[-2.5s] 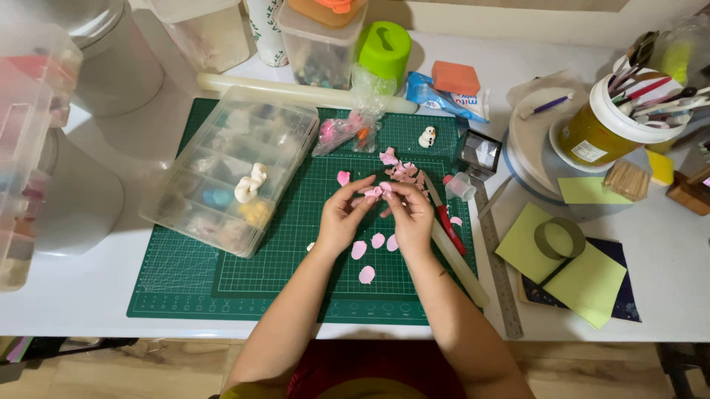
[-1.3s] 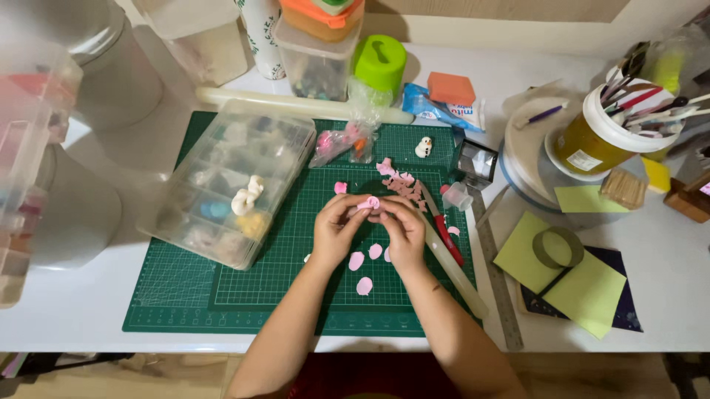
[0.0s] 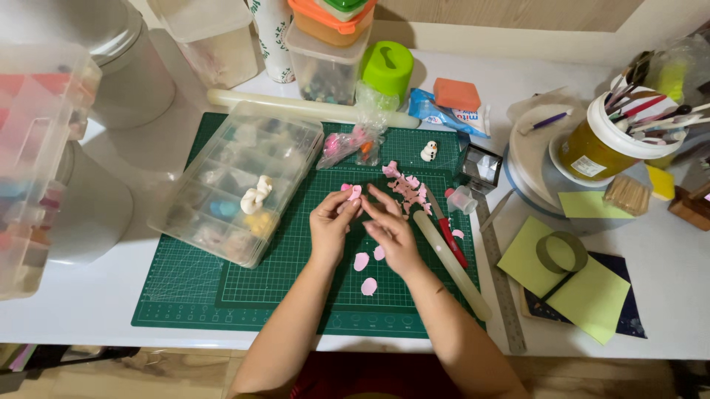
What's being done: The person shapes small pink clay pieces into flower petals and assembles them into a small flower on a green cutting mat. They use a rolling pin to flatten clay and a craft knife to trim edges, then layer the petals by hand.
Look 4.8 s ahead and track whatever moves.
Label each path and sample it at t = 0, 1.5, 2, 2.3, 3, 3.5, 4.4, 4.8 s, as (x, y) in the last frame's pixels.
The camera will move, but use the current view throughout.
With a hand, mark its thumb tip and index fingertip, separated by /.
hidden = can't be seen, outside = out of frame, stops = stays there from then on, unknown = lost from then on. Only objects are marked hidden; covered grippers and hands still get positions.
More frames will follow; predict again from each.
pink clay flower bud: (354, 193) (378, 210) (379, 208) (375, 210) (377, 215) (376, 213) (380, 221) (374, 217)
left hand: (356, 200)/(353, 189) (379, 214)/(379, 203) (379, 216)/(379, 204) (382, 218)/(378, 204) (385, 222)/(382, 212) (383, 220)/(379, 211) (388, 230)/(385, 219) (384, 224)/(380, 214)
right hand: (369, 223)/(363, 200) (399, 200)/(389, 201) (381, 214)/(385, 205) (386, 210)/(384, 207) (391, 210)/(389, 212) (388, 213)/(388, 216) (388, 214)/(386, 214) (384, 220)/(387, 214)

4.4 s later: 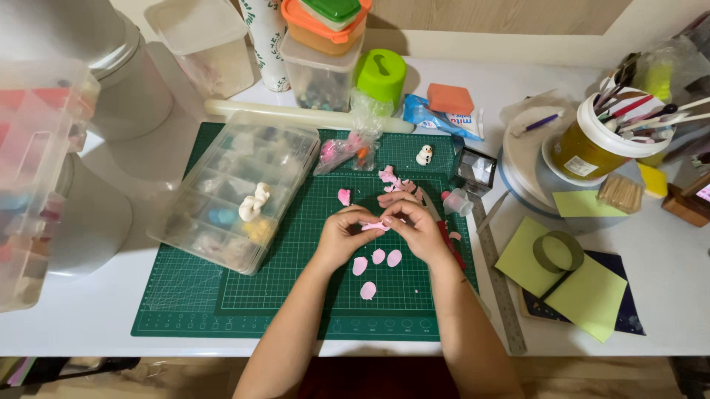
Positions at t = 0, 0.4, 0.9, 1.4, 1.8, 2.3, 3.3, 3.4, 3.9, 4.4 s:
pink clay flower bud: (376, 225) (370, 221) (368, 216) (354, 198) (348, 195) (361, 200) (362, 201) stops
pink clay petal: (359, 266) (359, 266) (359, 266) (359, 266) (361, 268) (384, 208) (368, 216) (369, 216) (376, 216) (380, 215)
left hand: (385, 234)/(382, 223) (380, 228)/(376, 218) (376, 221)/(372, 213) (358, 203)/(355, 196) (345, 198)/(348, 193) (361, 207)/(356, 197) (366, 207)/(361, 198) (367, 207)/(363, 200) (376, 211)/(369, 209) (373, 210)/(368, 207)
right hand: (384, 218)/(382, 219) (380, 224)/(383, 218) (383, 218)/(383, 208) (361, 269)/(361, 259) (362, 263)/(361, 260) (385, 213)/(382, 205) (363, 224)/(372, 213) (367, 222)/(375, 214) (374, 221)/(377, 214) (376, 215)/(375, 213)

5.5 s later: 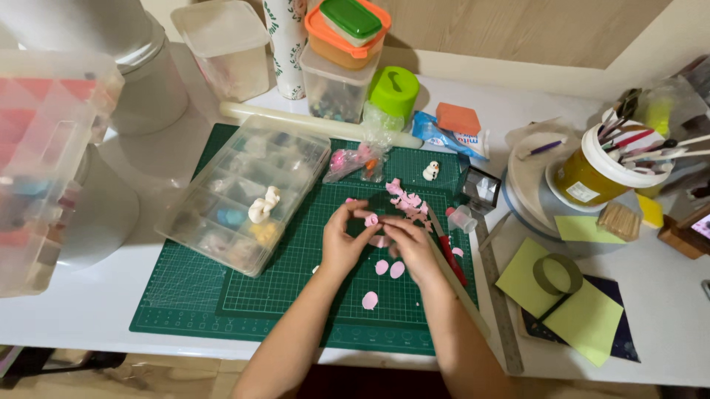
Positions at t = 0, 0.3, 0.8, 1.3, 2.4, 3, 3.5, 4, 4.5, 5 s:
pink clay petal: (378, 241) (378, 242) (383, 234) (394, 217) (393, 216) (386, 218) (389, 218) (384, 222) hidden hidden
left hand: (381, 224)/(368, 206) (378, 225)/(374, 215) (380, 227)/(375, 218) (383, 229)/(375, 221) (383, 230)/(374, 221) (383, 227)/(379, 217) (383, 229)/(377, 219) (380, 229)/(373, 206) (382, 229)/(380, 212) (380, 228)/(377, 211)
right hand: (387, 227)/(380, 222) (381, 246)/(381, 237) (378, 241)/(379, 226) (393, 222)/(394, 218) (395, 218)/(398, 211) (388, 222)/(390, 216) (389, 221)/(389, 214) (387, 220)/(382, 218) stops

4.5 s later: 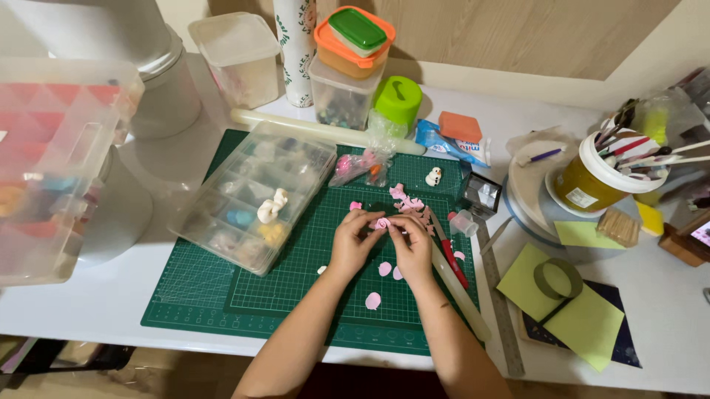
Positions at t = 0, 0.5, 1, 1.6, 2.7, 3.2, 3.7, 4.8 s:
pink clay flower bud: (382, 224) (381, 222) (379, 224) (375, 222) (382, 222) (372, 215) (383, 223) (369, 216)
left hand: (387, 230)/(384, 214) (385, 229)/(381, 213) (386, 229)/(378, 222) (384, 228)/(374, 221) (389, 230)/(385, 214) (378, 223)/(373, 214) (387, 229)/(385, 221) (377, 221)/(367, 214)
right hand: (390, 225)/(386, 222) (389, 224)/(385, 222) (390, 228)/(382, 223) (391, 232)/(383, 221) (390, 225)/(388, 221) (387, 234)/(380, 220) (398, 222)/(393, 218) (392, 246)/(394, 237)

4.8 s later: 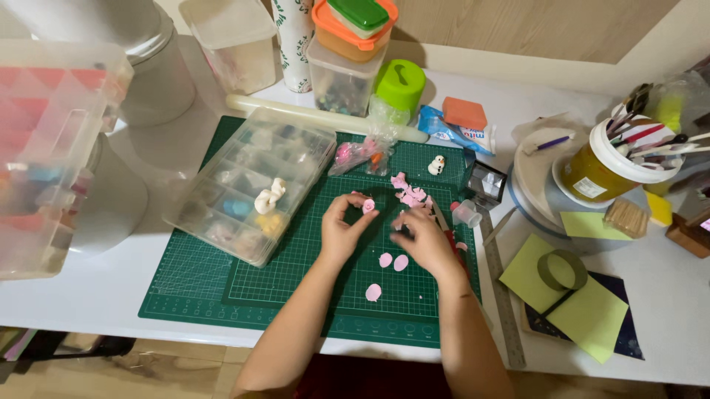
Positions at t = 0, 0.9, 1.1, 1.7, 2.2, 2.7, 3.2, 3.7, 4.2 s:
pink clay flower bud: (368, 206) (377, 215) (376, 216) (374, 202) (386, 215) stops
pink clay petal: (385, 260) (385, 252) (387, 246) (402, 210) (400, 210) (394, 211) (391, 212) (394, 209) (388, 214)
left hand: (377, 212)/(367, 205) (388, 222)/(379, 215) (388, 223)/(379, 217) (380, 211)/(378, 199) (393, 224)/(389, 211) (393, 223)/(388, 213) (388, 223)/(383, 211) (390, 224)/(382, 194) (388, 223)/(380, 192)
right hand: (392, 237)/(394, 228) (385, 254)/(385, 249) (388, 247)/(383, 239) (405, 214)/(403, 207) (407, 207)/(404, 202) (398, 211)/(395, 205) (395, 214)/(392, 208) (400, 211)/(396, 204) (391, 215)/(393, 198)

